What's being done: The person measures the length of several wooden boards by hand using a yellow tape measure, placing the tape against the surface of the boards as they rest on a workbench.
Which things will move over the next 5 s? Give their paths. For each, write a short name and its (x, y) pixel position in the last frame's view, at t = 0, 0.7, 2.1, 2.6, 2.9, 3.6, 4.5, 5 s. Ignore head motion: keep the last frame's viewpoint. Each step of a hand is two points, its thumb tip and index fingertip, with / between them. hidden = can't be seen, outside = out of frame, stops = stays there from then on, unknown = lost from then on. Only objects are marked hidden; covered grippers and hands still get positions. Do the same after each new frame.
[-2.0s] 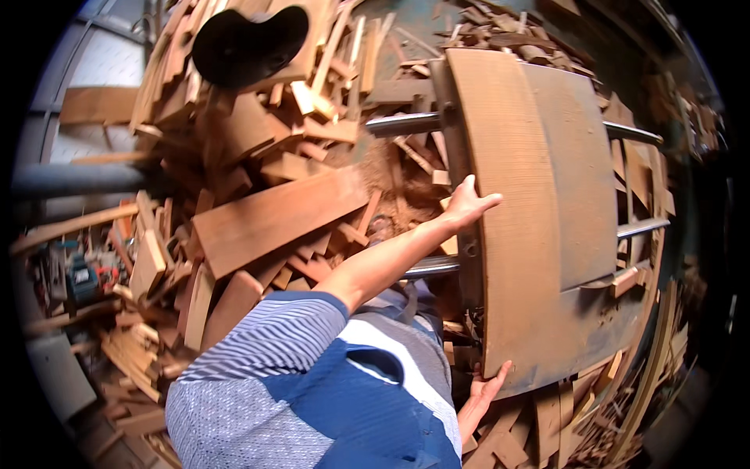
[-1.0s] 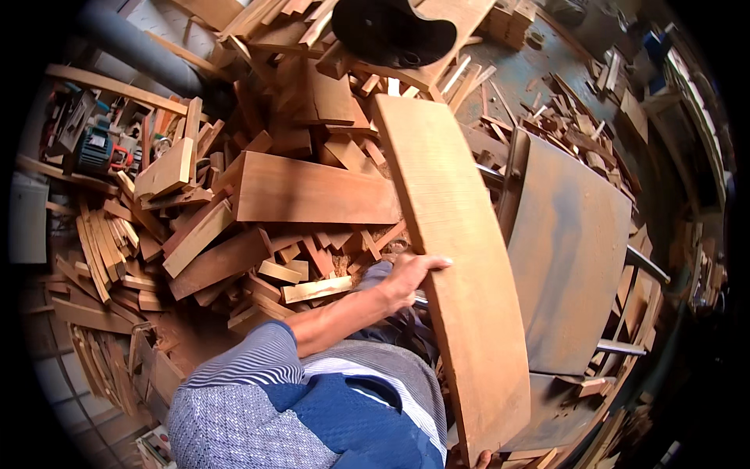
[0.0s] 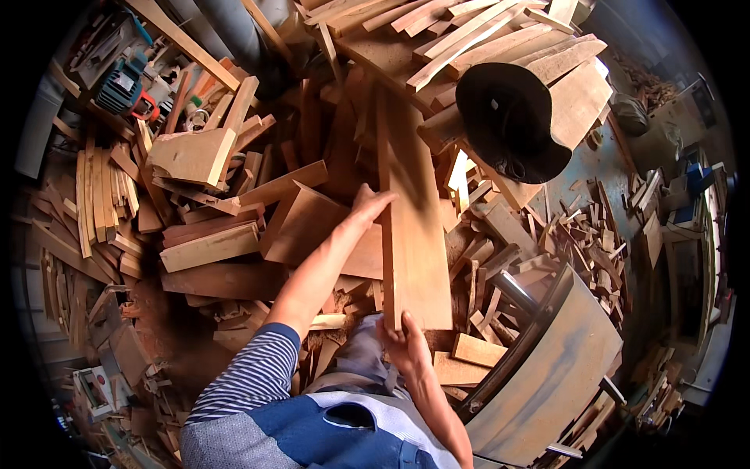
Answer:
wide light-brown board: (414, 217) (424, 201) (473, 245) stops
left hand: (394, 193)/(378, 189) (413, 255)/(408, 255) (415, 231)/(419, 208) (471, 392)/(497, 388) (468, 393)/(486, 387) (468, 396)/(483, 392) (472, 373)/(490, 375) (477, 365)/(494, 370)
right hand: (409, 311)/(399, 310) (413, 271)/(402, 269) (356, 445)/(353, 444) (337, 425)/(336, 420) (321, 411)/(317, 407) (319, 378)/(320, 372) outside outside

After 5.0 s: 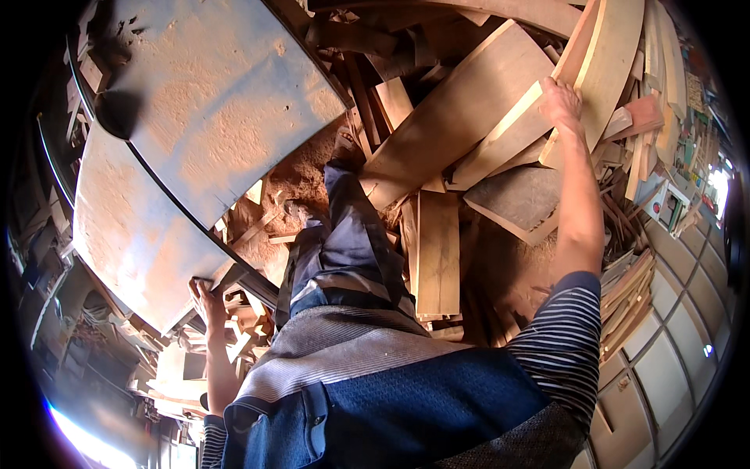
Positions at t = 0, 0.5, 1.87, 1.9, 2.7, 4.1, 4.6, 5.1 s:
long pale narrow plank: (506, 135) (485, 190) (409, 417) (410, 417) (347, 414) (207, 299) (197, 291) (185, 301)
left hand: (218, 287)/(199, 278) (219, 278)/(198, 271) (349, 257)/(367, 240) (346, 254)/(367, 239) (339, 410)/(374, 396) (233, 310)/(235, 294) (205, 312)/(207, 298) (201, 327)/(208, 322)
right hand: (546, 105)/(546, 85) (516, 186)/(520, 169) outside outside outside/(567, 464) (334, 277)/(339, 267) (407, 273)/(410, 265) (371, 245)/(371, 237)

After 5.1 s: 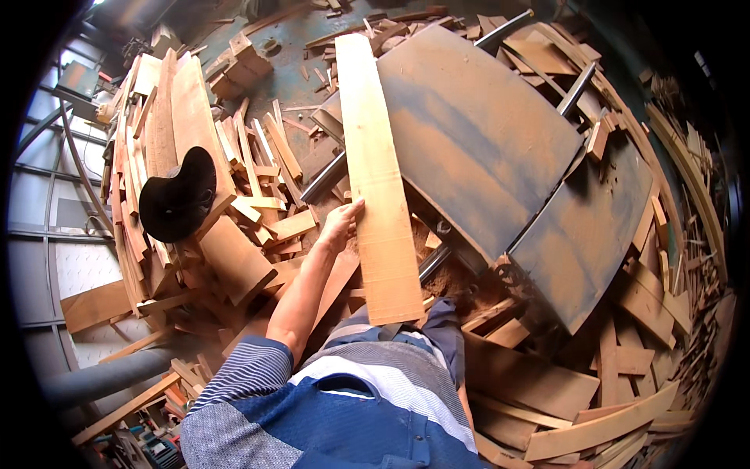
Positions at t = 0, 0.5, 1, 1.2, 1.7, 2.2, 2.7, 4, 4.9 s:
long pale narrow plank: (377, 176) (339, 173) (345, 171) (352, 171) (353, 175) (361, 184) (365, 171) (363, 181) (368, 167)
yellow tape measure: hidden hidden hidden hidden (504, 345) (412, 226) (320, 198) (401, 207) (394, 231)
left hand: (359, 199)/(361, 208) (316, 226)/(320, 230) (330, 243)/(331, 246) (338, 239)/(346, 241) (335, 236)/(344, 235) (326, 224)/(338, 223) (336, 224)/(333, 212) (333, 215)/(332, 206) (343, 230)/(346, 224)
right hand: (458, 368)/(462, 365) (480, 351)/(482, 346) (483, 338)/(486, 333) (482, 339)/(484, 333) (500, 351)/(505, 341) (413, 239)/(416, 206) (325, 204)/(329, 188) (411, 211)/(399, 203) (387, 240)/(386, 216)

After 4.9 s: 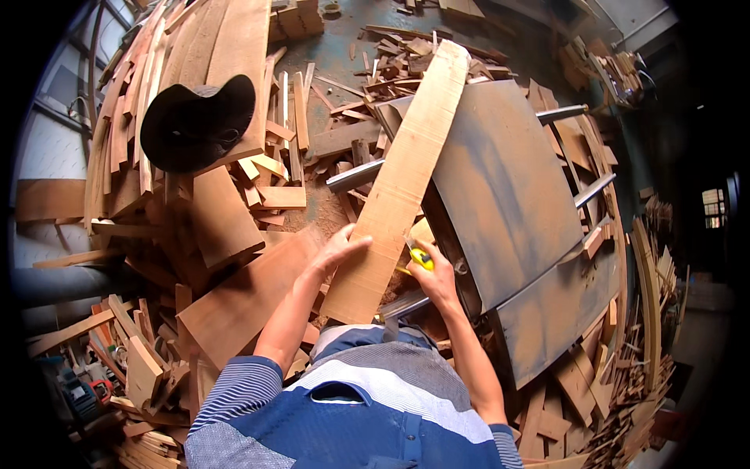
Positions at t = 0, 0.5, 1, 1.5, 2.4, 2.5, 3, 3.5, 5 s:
long pale narrow plank: (402, 182) (405, 184) (377, 176) (331, 138) (335, 92) (335, 92) hidden hidden hidden
yellow tape measure: (421, 259) (435, 318) (443, 319) (435, 328) (436, 346) (436, 350) (435, 370) (415, 410) hidden
left hand: (368, 237)/(363, 229) (368, 264)/(372, 248) (347, 249)/(345, 228) (318, 177)/(316, 172) (394, 230)/(396, 205) (399, 249)/(403, 226) (396, 300)/(397, 281) (401, 288)/(399, 278) (403, 290)/(400, 275)
right hand: (411, 265)/(416, 241) (424, 314)/(428, 300) (431, 322)/(438, 307) (424, 328)/(432, 316) (426, 340)/(437, 332) (427, 344)/(439, 338) (443, 360)/(439, 359) (416, 403)/(416, 405) (398, 388)/(388, 388)

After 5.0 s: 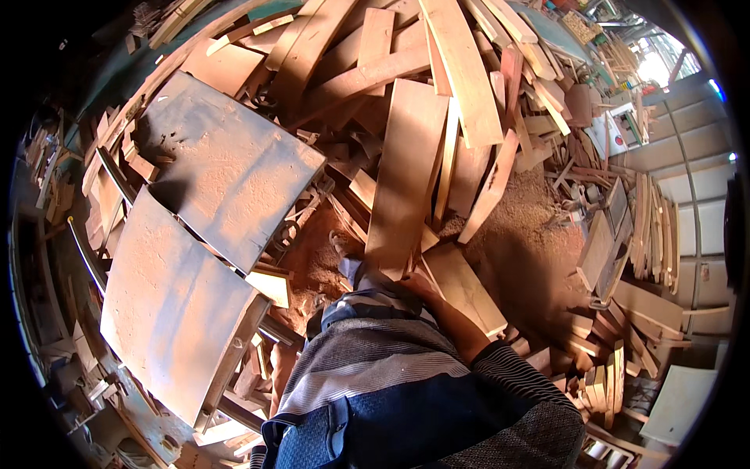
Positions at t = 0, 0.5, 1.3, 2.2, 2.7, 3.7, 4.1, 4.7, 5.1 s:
thick wide brown board: (405, 176) (405, 176) (405, 176) (405, 176) (405, 176) (405, 176) (405, 176) (394, 165) (396, 170)
left hand: (299, 341)/(290, 345) (299, 340)/(291, 343) (289, 309)/(282, 322) (353, 200)/(348, 198) (322, 184)/(327, 167) (312, 184)/(313, 171) (378, 137)/(364, 135) (391, 100)/(379, 98) (380, 119)/(369, 111)
right hand: (394, 283)/(401, 283) (418, 301)/(417, 301) (412, 261)/(416, 263) (410, 279)/(407, 283) (402, 279)/(401, 281) (393, 305)/(393, 309) (376, 334)/(376, 341) (347, 363)/(347, 370) (383, 320)/(386, 324)

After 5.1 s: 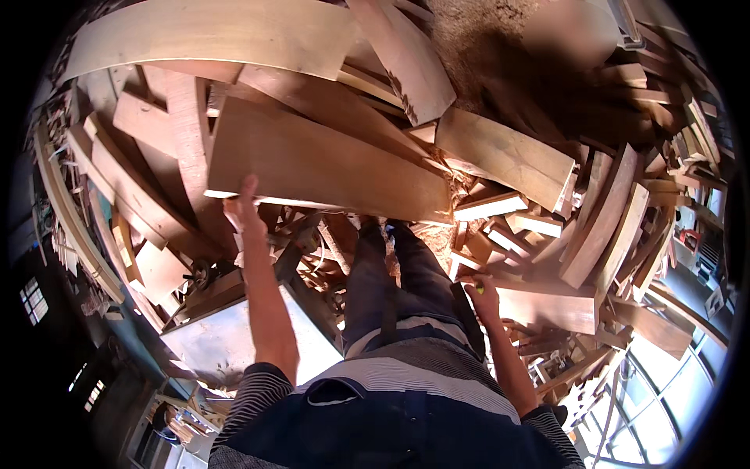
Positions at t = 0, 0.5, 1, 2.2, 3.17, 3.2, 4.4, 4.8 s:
yellow tape measure: (478, 287) (474, 264) (548, 246) (623, 340) (600, 350) (601, 351) (583, 309) (584, 285)
thick wide brown board: (328, 164) (397, 177) (486, 170) (568, 239) (579, 256) (580, 255) (570, 233) (569, 207)
left hand: (253, 176)/(239, 173) (423, 261)/(391, 239) (506, 267)/(481, 239) (407, 81)/(369, 84) (602, 226)/(605, 175) (608, 232)/(610, 180) (657, 238)/(650, 174) (654, 200)/(642, 149)
right hand: (467, 287)/(473, 280) (459, 274)/(467, 238) (513, 255)/(541, 203) (637, 318)/(630, 294) (621, 330)/(615, 322) (621, 331)/(616, 323) (581, 293)/(592, 294) (579, 271)/(593, 275)

